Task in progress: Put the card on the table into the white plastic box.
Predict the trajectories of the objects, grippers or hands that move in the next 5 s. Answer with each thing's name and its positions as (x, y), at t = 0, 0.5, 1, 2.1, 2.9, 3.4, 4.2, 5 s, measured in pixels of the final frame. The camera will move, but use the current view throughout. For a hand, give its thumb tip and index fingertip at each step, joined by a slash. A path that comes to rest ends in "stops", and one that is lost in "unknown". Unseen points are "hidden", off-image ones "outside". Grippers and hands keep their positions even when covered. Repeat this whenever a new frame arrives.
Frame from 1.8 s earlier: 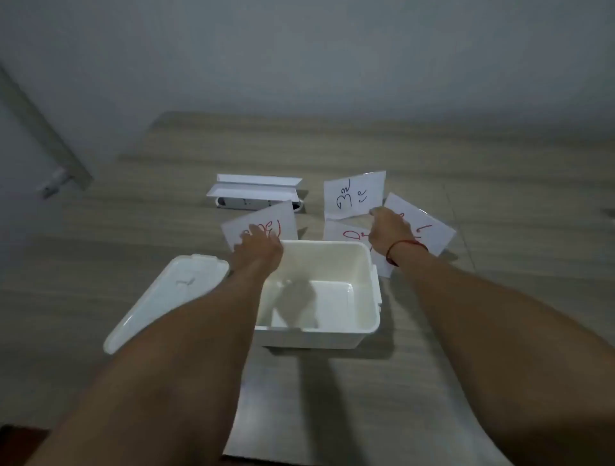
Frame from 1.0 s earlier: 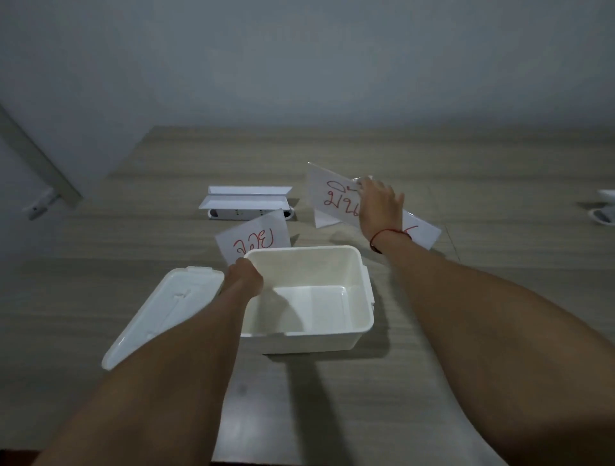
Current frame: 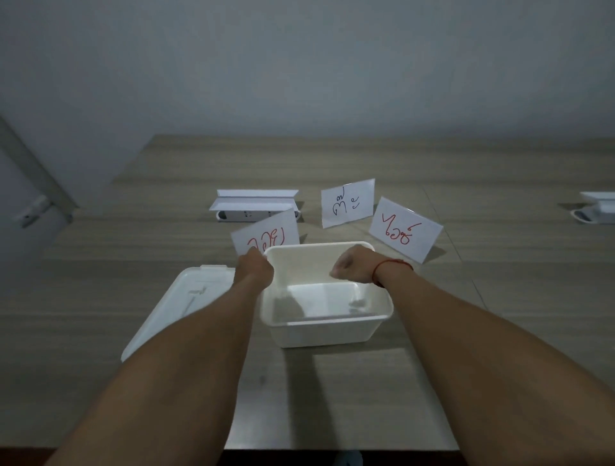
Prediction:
white plastic box: (325, 294) (321, 296) (320, 293) (323, 292) (336, 248) stops
white card with red writing มีน: (330, 287) (329, 312) (329, 312) hidden hidden hidden hidden hidden
white card with red writing จอย: (266, 237) (271, 236) (273, 216) (335, 279) stops
white card with red writing ไอซ์: (405, 230) (405, 230) (405, 230) (405, 230) (405, 230) (391, 226) (343, 242) (343, 259)
left hand: (260, 261)/(258, 259) (264, 225)/(257, 226) (264, 210)/(263, 205) (295, 271)/(290, 258) (290, 231)/(282, 230) (292, 218)/(281, 227) (287, 231)/(284, 240) (292, 205)/(291, 225)
right hand: (331, 275)/(334, 277) (330, 260)/(331, 249) (342, 250)/(339, 240) (381, 282)/(383, 271) (389, 220)/(389, 227) (402, 225)/(406, 221) (351, 222)/(345, 223) (342, 194)/(336, 185)

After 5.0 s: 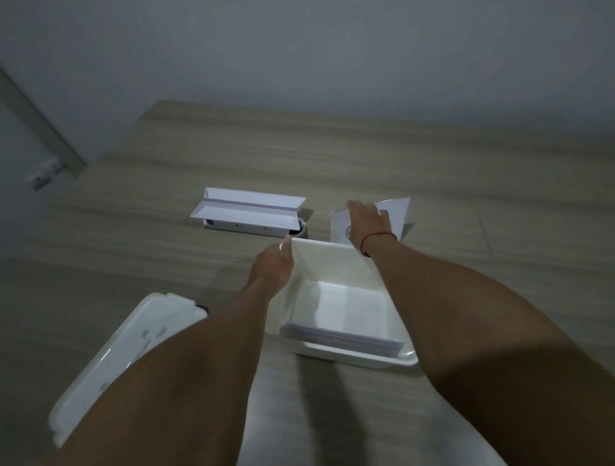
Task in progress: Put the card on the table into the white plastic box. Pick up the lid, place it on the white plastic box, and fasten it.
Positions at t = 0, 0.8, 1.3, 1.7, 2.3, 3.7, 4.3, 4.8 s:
white plastic box: (341, 304) (344, 308) (342, 323) (337, 327) (337, 322) (319, 342) stops
white plastic lid with handle: (123, 357) (123, 357) (123, 357) (123, 357) (123, 357) (127, 378) (40, 344) outside
white card with dark writing: (369, 223) (373, 215) (381, 235) (347, 298) (341, 327) hidden hidden hidden
left hand: (285, 236)/(285, 258) (278, 260)/(272, 264) (273, 297)/(270, 288) (267, 300)/(267, 290) (270, 298)/(267, 289) (56, 425)/(52, 447) outside outside
right hand: (358, 222)/(352, 207) (381, 208)/(360, 181) (379, 205)/(370, 177) (336, 278)/(328, 266) (386, 318)/(409, 304) (144, 331)/(168, 304) (93, 272)/(139, 265) (149, 101)/(211, 141)

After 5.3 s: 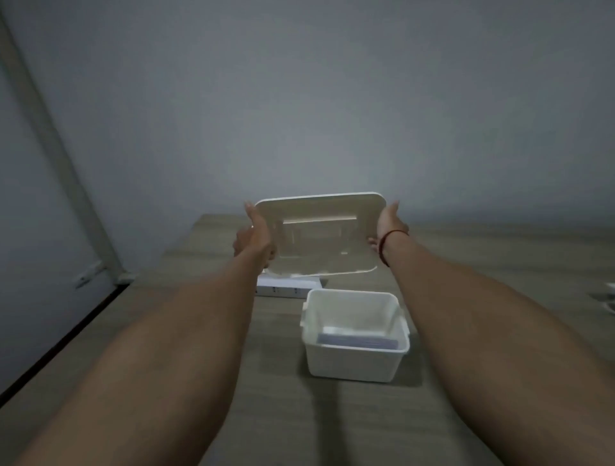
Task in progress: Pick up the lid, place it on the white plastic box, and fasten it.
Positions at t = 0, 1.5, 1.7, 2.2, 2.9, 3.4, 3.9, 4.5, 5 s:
white plastic lid with handle: (321, 234) (353, 318) (354, 318) (353, 319) (354, 319) (355, 319) (354, 319) (352, 304) (353, 303)
left hand: (242, 199)/(261, 237) (310, 308)/(300, 315) (310, 307)/(300, 316) (312, 307)/(301, 323) (309, 308)/(306, 316) (311, 298)/(305, 310) (332, 317)/(301, 310) (333, 305)/(298, 299) (332, 396)/(316, 372)
right hand: (393, 197)/(379, 222) (399, 315)/(410, 319) (398, 315)/(409, 319) (403, 311)/(407, 328) (398, 313)/(412, 326) (400, 304)/(407, 317) (383, 317)/(412, 313) (384, 300)/(406, 301) (363, 408)/(371, 385)

